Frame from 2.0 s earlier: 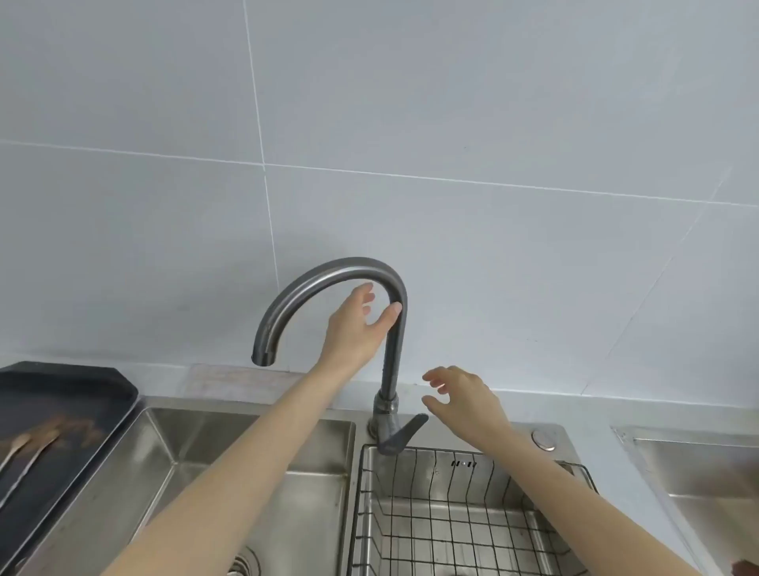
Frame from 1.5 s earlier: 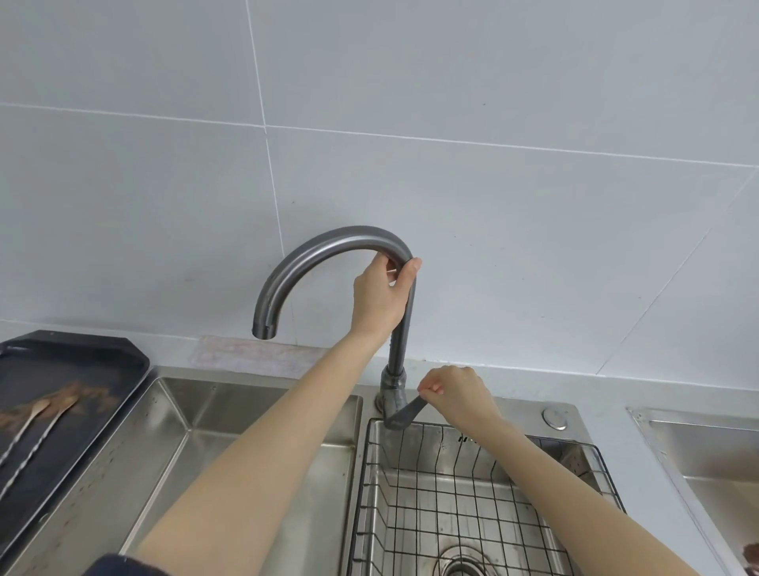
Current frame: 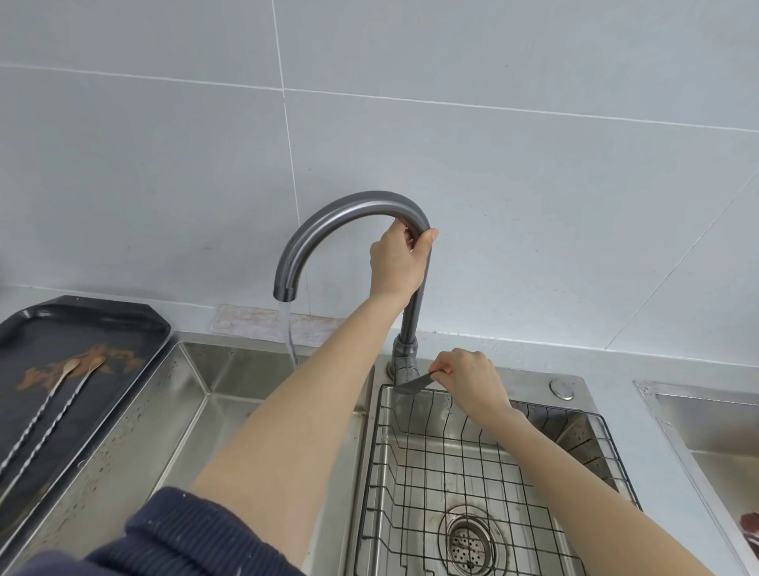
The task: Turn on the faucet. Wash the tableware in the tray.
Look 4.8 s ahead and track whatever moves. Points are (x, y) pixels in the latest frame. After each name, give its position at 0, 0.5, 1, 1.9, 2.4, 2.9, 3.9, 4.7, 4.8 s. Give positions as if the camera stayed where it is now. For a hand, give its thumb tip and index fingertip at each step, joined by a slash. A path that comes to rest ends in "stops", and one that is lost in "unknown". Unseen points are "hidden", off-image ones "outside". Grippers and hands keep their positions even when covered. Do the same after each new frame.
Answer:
twisted metal bar spoon with fork end: (39, 444) (39, 444) (39, 444) (39, 444) (39, 444) (39, 444) (39, 444) (39, 444) outside
left hand: (430, 227)/(423, 239) (430, 225)/(423, 236) (431, 226)/(422, 236) (413, 318)/(397, 268) (367, 401)/(359, 341) (268, 423)/(268, 366) (68, 407)/(76, 382) (39, 431)/(36, 433) (42, 431)/(38, 436)
right hand: (440, 367)/(430, 368) (440, 367)/(430, 369) (440, 366)/(430, 368) (415, 377)/(422, 330) (381, 415)/(396, 352) (307, 437)/(333, 379) (123, 418)/(148, 392) (60, 422)/(76, 428) (54, 423)/(74, 431)

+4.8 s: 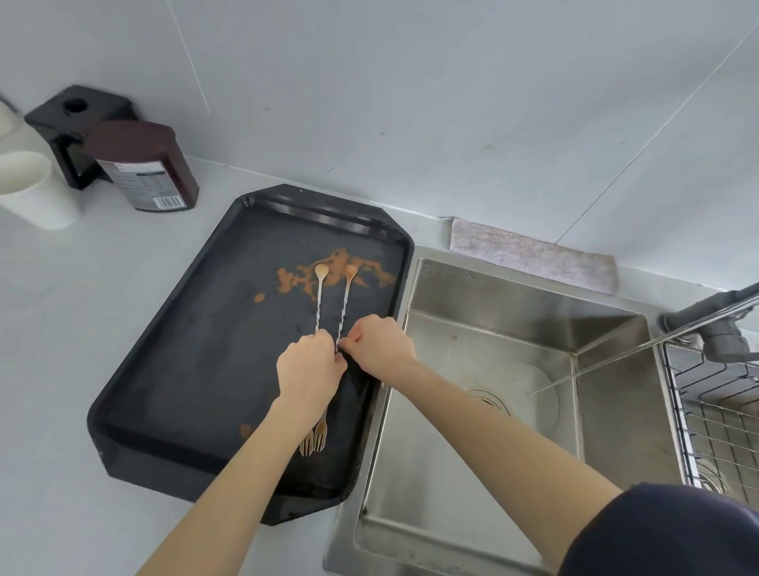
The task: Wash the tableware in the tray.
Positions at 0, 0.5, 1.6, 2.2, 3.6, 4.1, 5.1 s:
twisted metal bar spoon with fork end: (337, 352) (356, 343) (606, 400) (612, 411) (640, 407) (664, 379) (624, 337)
left hand: (334, 345)/(323, 347) (363, 340)/(352, 343) (586, 406)/(587, 405) (579, 423)/(594, 430) (607, 406)/(628, 422) (643, 381)/(641, 386) (608, 323)/(631, 319)
right hand: (345, 338)/(354, 346) (362, 332)/(354, 337) (595, 387)/(613, 383) (641, 343)/(643, 346) (683, 307)/(671, 305) (736, 281)/(689, 276) (701, 348)/(652, 366)

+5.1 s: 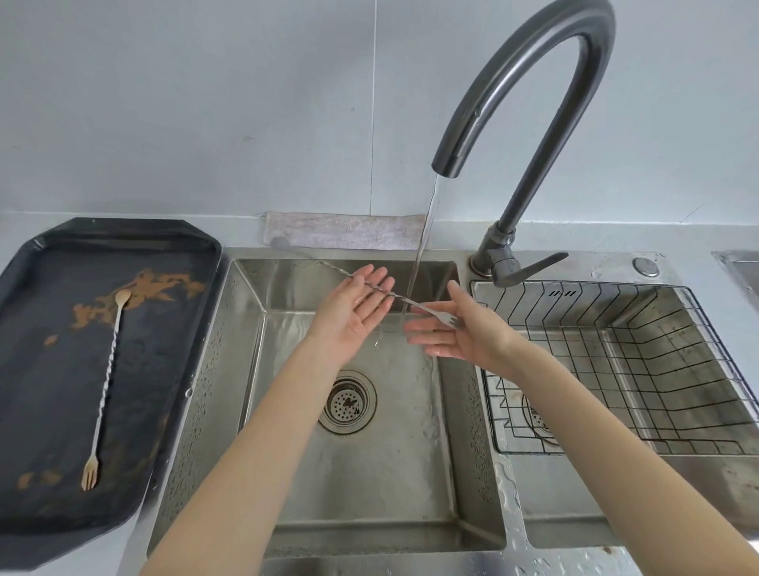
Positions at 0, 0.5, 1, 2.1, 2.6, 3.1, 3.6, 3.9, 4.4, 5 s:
twisted metal bar spoon with fork end: (371, 286) (375, 306) (406, 299) (408, 300) (414, 290) (393, 337) (388, 382) (389, 398) (383, 405) (379, 413)
left hand: (365, 277)/(378, 268) (367, 312)/(382, 314) (418, 258)/(402, 253) (420, 247)/(423, 261) (425, 261)/(432, 265) (391, 305)/(404, 307) (383, 380)/(386, 374) (383, 395)/(394, 385) (380, 402)/(387, 399) (326, 376)/(321, 355)
right hand: (446, 279)/(409, 306) (410, 273)/(397, 268) (416, 267)/(401, 266) (401, 298)/(394, 312) (407, 302)/(399, 323) (393, 358)/(390, 358) (392, 400)/(386, 404) (396, 411)/(389, 406) (395, 415)/(385, 407) (361, 399)/(356, 375)

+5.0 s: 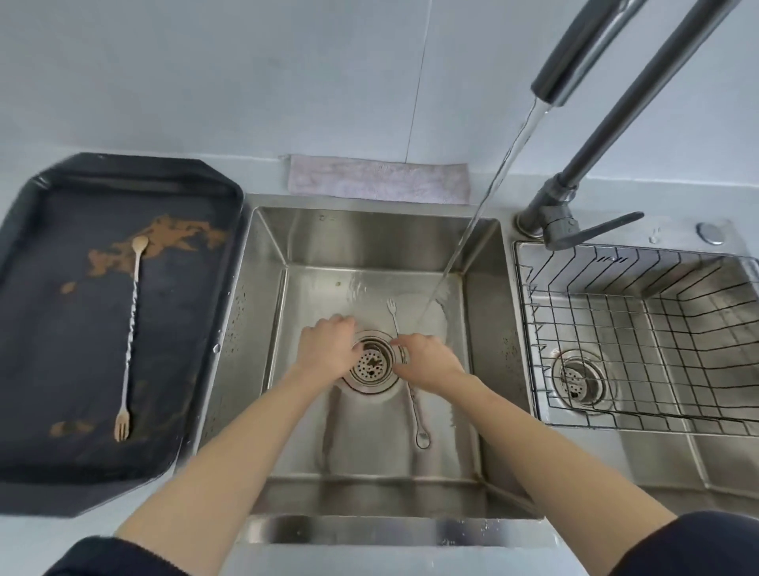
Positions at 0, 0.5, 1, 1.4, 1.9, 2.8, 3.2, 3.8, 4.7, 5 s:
twisted metal bar spoon with fork end: (130, 334) (130, 334) (130, 334) (137, 336) (152, 310) (386, 299) (432, 304) (454, 291) (459, 283) (460, 279)
left hand: (357, 336)/(350, 314) (252, 293)/(250, 268) (142, 308)/(128, 302) (142, 320)/(138, 336) (146, 290)/(141, 306) (392, 298)/(395, 302) (450, 273)/(455, 280) (471, 218)/(483, 218) (479, 203)/(489, 204) (487, 190)/(500, 202)
right hand: (393, 362)/(387, 337) (305, 324)/(305, 301) (159, 332)/(172, 333) (118, 363)/(141, 362) (136, 343)/(148, 347) (372, 346)/(373, 346) (416, 350)/(410, 348) (441, 334)/(433, 324) (449, 305)/(443, 304) (448, 300)/(444, 306)

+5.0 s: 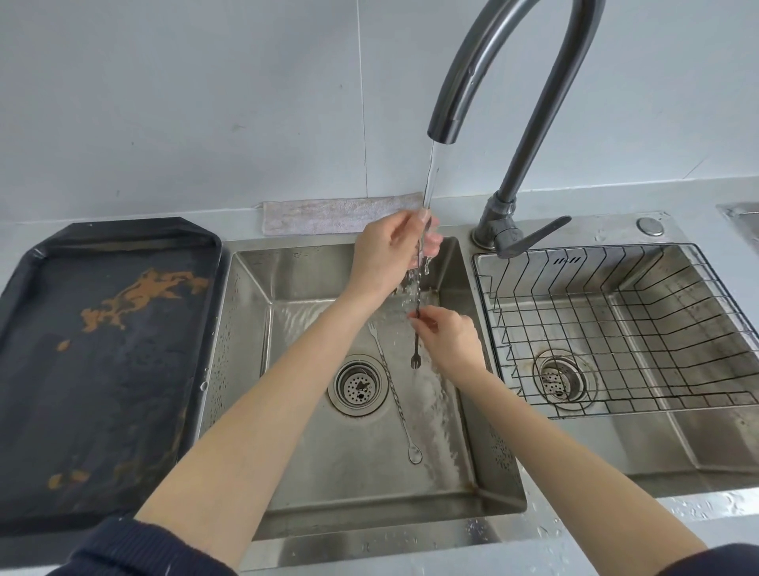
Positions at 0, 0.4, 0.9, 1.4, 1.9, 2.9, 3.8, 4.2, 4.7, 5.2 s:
twisted metal bar spoon with fork end: (419, 293) (416, 292) (412, 277) (367, 269) (363, 279) (407, 284) (384, 280) (366, 346) (366, 393) (365, 398)
left hand: (421, 214)/(436, 222) (427, 212)/(436, 222) (402, 205)/(416, 213) (288, 247)/(302, 245) (300, 312)/(309, 312) (418, 278)/(423, 287) (384, 268)/(393, 262) (364, 341)/(365, 334) (361, 384)/(370, 380) (358, 390)/(361, 384)
right hand: (413, 314)/(412, 320) (412, 312)/(411, 321) (416, 317)/(412, 318) (433, 275)/(424, 267) (405, 253)/(402, 246) (412, 202)/(398, 215) (391, 321)/(389, 328) (377, 370)/(372, 370) (376, 407)/(373, 413) (379, 407)/(370, 410)

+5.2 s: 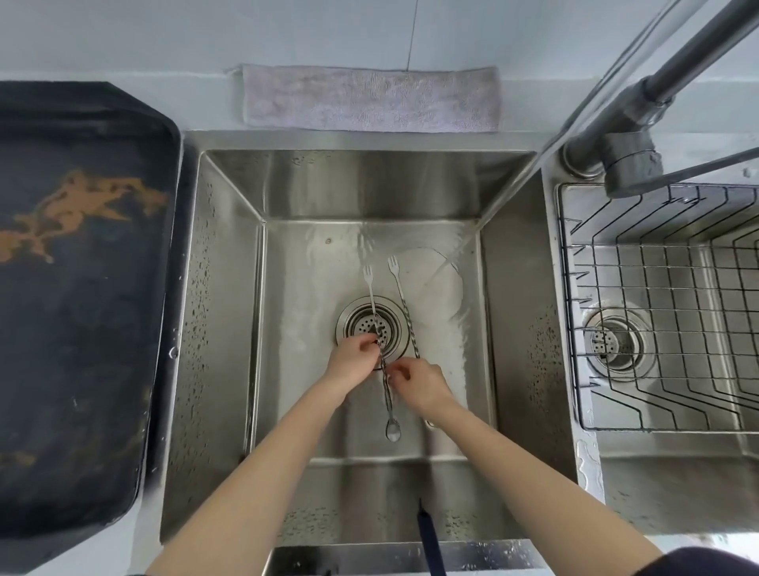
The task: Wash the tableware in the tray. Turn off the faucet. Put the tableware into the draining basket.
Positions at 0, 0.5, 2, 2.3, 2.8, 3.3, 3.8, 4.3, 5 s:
dark gray faucet lever: (690, 172) (690, 172) (703, 174) (690, 175) (698, 166) (712, 166) stops
left hand: (374, 346)/(377, 334) (371, 356)/(362, 333) outside outside outside (757, 53)/outside (448, 242)/(432, 230) (409, 309)/(401, 307) (412, 330)/(402, 335)
right hand: (398, 368)/(386, 367) (411, 375)/(405, 350) outside/(752, 134) outside/(735, 144) outside/(740, 122) (739, 138)/(716, 92) (516, 265)/(491, 249) (444, 323)/(437, 315) (421, 356)/(427, 354)

